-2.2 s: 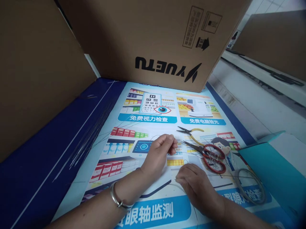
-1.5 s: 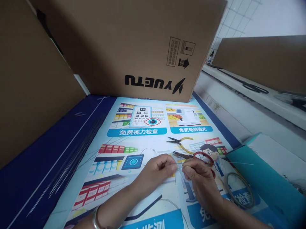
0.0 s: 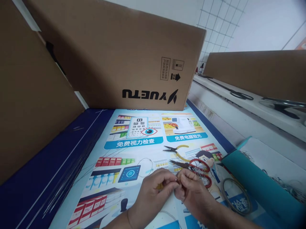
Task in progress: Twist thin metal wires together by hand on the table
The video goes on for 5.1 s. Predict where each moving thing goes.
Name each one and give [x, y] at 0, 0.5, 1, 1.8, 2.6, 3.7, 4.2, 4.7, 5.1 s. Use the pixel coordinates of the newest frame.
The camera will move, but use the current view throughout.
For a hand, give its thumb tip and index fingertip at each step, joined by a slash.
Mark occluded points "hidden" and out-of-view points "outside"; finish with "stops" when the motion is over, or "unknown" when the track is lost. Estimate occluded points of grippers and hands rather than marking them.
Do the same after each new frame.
thin metal wires: [177, 181] [176, 180] [174, 175] [174, 177] [174, 178] [163, 179] stops
left hand: [176, 183]/[177, 186] [174, 181]/[174, 186] [171, 177]/[175, 180] [169, 179]/[171, 184] [169, 183]/[168, 189] [162, 163]/[162, 167] [160, 160]/[160, 165] stops
right hand: [182, 175]/[182, 182] [180, 176]/[181, 183] [177, 176]/[176, 179] [177, 177]/[177, 182] [178, 175]/[180, 181] [165, 195]/[163, 202] stops

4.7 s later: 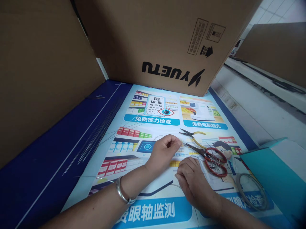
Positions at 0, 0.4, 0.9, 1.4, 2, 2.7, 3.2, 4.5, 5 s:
thin metal wires: [180, 159] [180, 159] [181, 164] [181, 164] [181, 165] [172, 163] stops
left hand: [181, 141]/[180, 146] [181, 142]/[180, 146] [181, 142]/[180, 146] [181, 142]/[180, 146] [181, 142]/[180, 146] [177, 136]/[176, 141] stops
right hand: [180, 173]/[178, 179] [179, 174]/[178, 179] [181, 191]/[180, 196] [178, 191]/[178, 197] [178, 191]/[177, 197] [168, 191]/[167, 197] [168, 187]/[167, 195] [168, 188]/[167, 196] [169, 194]/[167, 202]

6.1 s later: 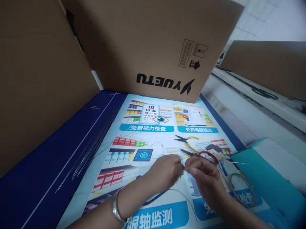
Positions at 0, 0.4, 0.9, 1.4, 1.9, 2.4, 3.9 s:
thin metal wires: [185, 169] [191, 171] [193, 172] [193, 171] [197, 172] stops
left hand: [182, 171]/[182, 176] [185, 173]/[184, 177] [188, 172]/[191, 175] [188, 171]/[190, 176] [189, 171]/[193, 175] [190, 172]/[192, 177] [190, 172]/[192, 178]
right hand: [192, 170]/[194, 175] [198, 171]/[200, 176] [197, 171]/[197, 177] [197, 171]/[197, 177] [204, 174]/[206, 180] [203, 175]/[205, 180] [201, 174]/[202, 179]

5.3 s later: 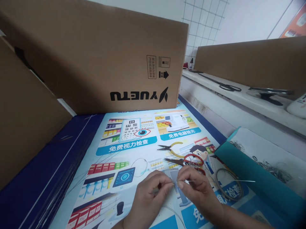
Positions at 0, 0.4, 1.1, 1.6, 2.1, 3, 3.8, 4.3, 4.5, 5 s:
right hand: [180, 182]/[181, 187] [180, 185]/[181, 192] [179, 184]/[181, 189] [179, 183]/[182, 189] [179, 183]/[181, 188] [181, 184]/[183, 187] [179, 187]/[179, 192] [180, 188]/[179, 189] [183, 184]/[182, 186] [185, 179]/[183, 180]

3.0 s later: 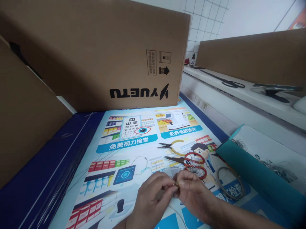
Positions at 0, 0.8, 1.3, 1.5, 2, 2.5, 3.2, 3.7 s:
thin metal wires: [176, 184] [175, 185] [175, 184] [174, 179] [179, 179] outside outside outside
left hand: [172, 186]/[174, 190] [171, 185]/[174, 189] [170, 182]/[172, 188] [167, 178]/[171, 186] [174, 181]/[176, 189] outside outside outside
right hand: [181, 184]/[183, 187] [180, 186]/[180, 192] [181, 188]/[180, 188] [184, 183]/[183, 185] [186, 179]/[184, 179] [169, 228]/outside outside outside

